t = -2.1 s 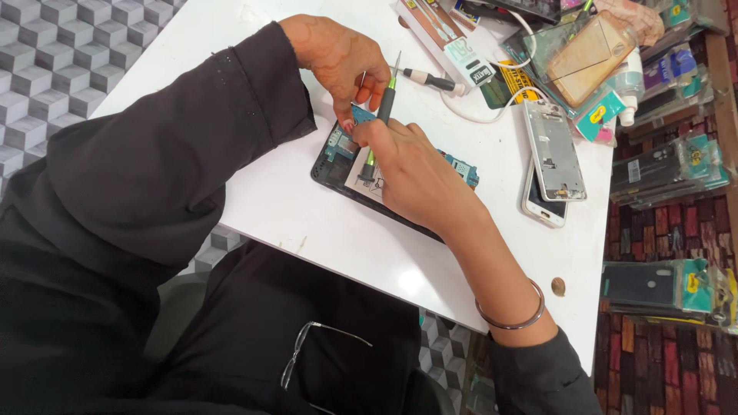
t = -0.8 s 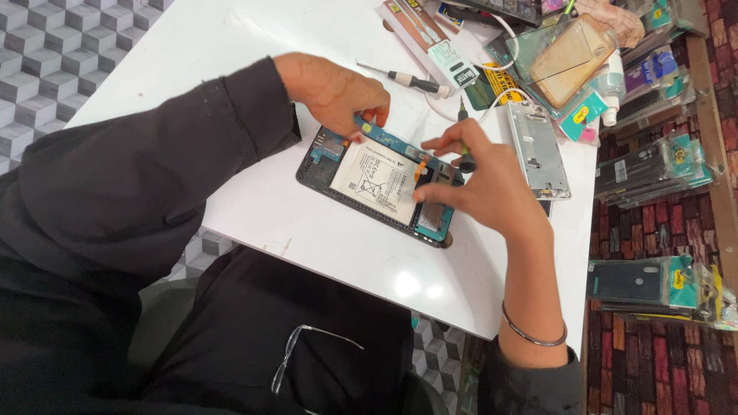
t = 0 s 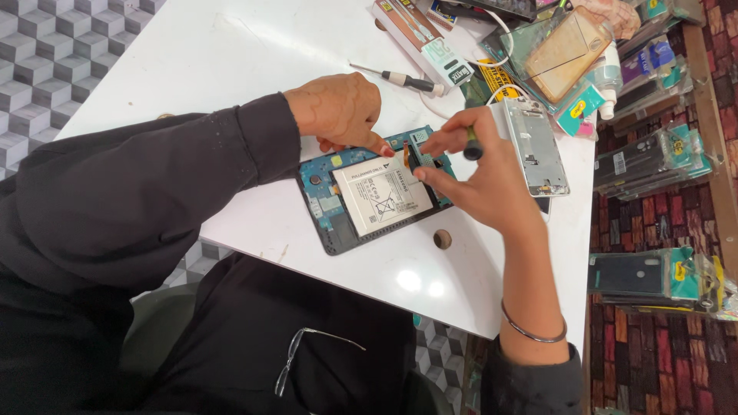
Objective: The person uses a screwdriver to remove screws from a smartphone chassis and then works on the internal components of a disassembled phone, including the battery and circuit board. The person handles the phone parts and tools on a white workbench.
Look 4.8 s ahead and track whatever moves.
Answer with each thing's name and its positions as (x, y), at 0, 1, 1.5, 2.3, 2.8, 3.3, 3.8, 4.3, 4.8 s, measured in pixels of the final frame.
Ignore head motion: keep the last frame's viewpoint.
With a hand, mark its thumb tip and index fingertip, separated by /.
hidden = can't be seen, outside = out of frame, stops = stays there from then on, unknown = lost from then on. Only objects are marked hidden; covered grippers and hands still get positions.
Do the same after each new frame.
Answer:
black and green screwdriver: (470, 136) (443, 133) (441, 135) (441, 139) (439, 139) (442, 141) (440, 142) (433, 145) (432, 136)
left hand: (388, 159)/(340, 147) (390, 146)/(346, 148) (389, 144)/(348, 149) stops
right hand: (417, 173)/(449, 130) (402, 157)/(437, 129) (401, 156)/(438, 131) (401, 155)/(436, 134) (398, 155)/(435, 132) (401, 152)/(434, 138) (402, 151)/(433, 136) (400, 153)/(433, 134) (398, 153)/(424, 131)

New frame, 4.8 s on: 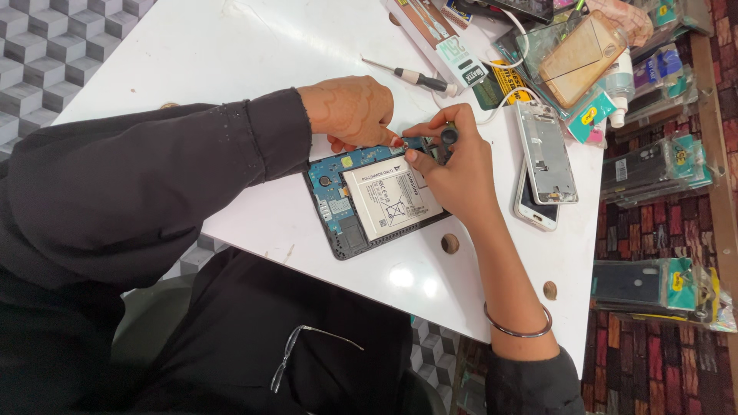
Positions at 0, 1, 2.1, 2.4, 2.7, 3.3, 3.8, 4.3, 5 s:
black and green screwdriver: (444, 137) (454, 136) (450, 135) (450, 134) (450, 134) (471, 142) (463, 134) stops
left hand: (393, 145)/(361, 141) (399, 150)/(367, 138) (398, 152)/(398, 136) (395, 150)/(404, 147) (400, 151)/(407, 136) (399, 152)/(399, 137) (398, 148)/(406, 147) stops
right hand: (408, 153)/(436, 132) (418, 167)/(441, 140) (416, 159)/(438, 130) (416, 160)/(439, 129) (418, 159)/(440, 129) (436, 150)/(459, 134) (425, 178)/(448, 135) (419, 173)/(445, 132) (417, 162)/(447, 129)

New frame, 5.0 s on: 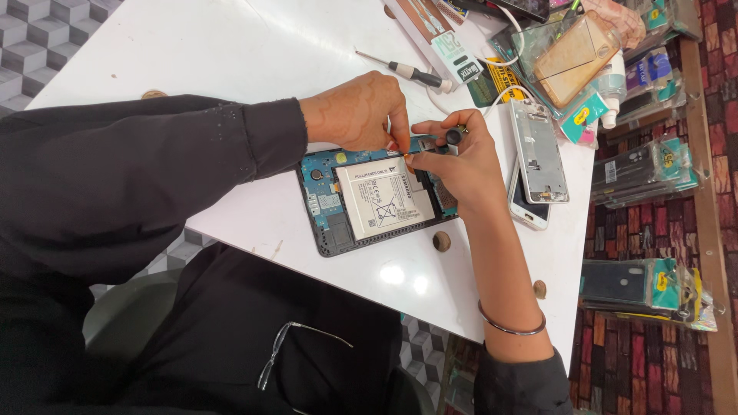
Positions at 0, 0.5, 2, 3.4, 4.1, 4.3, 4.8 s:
black and green screwdriver: (457, 134) (456, 133) (462, 128) (452, 142) (451, 143) stops
left hand: (389, 148)/(399, 147) (381, 141)/(399, 141) (397, 154)/(393, 152) (391, 154)/(387, 138) (388, 151)/(384, 142) stops
right hand: (412, 162)/(443, 130) (413, 164)/(448, 130) (427, 147)/(448, 117) (413, 152)/(434, 148) (412, 142)/(442, 141) (410, 143)/(442, 133) (410, 147)/(439, 139)

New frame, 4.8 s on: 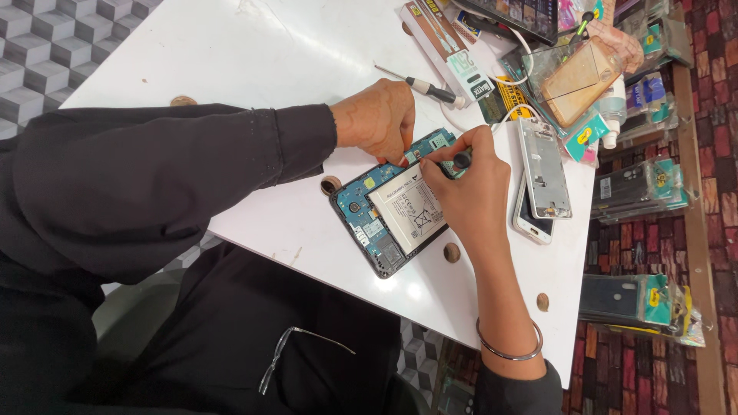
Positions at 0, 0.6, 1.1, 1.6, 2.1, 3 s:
black and green screwdriver: (461, 160) (460, 143) (467, 149) (467, 155) (465, 148) (454, 141)
left hand: (400, 163)/(396, 153) (402, 163)/(402, 154) (403, 167)/(403, 157) (403, 170)/(419, 146) (401, 171)/(404, 158) (400, 171)/(415, 138)
right hand: (425, 159)/(454, 153) (425, 153)/(447, 150) (439, 165)/(453, 150) (432, 174)/(455, 170) (431, 166)/(454, 158) (432, 190)/(448, 156)

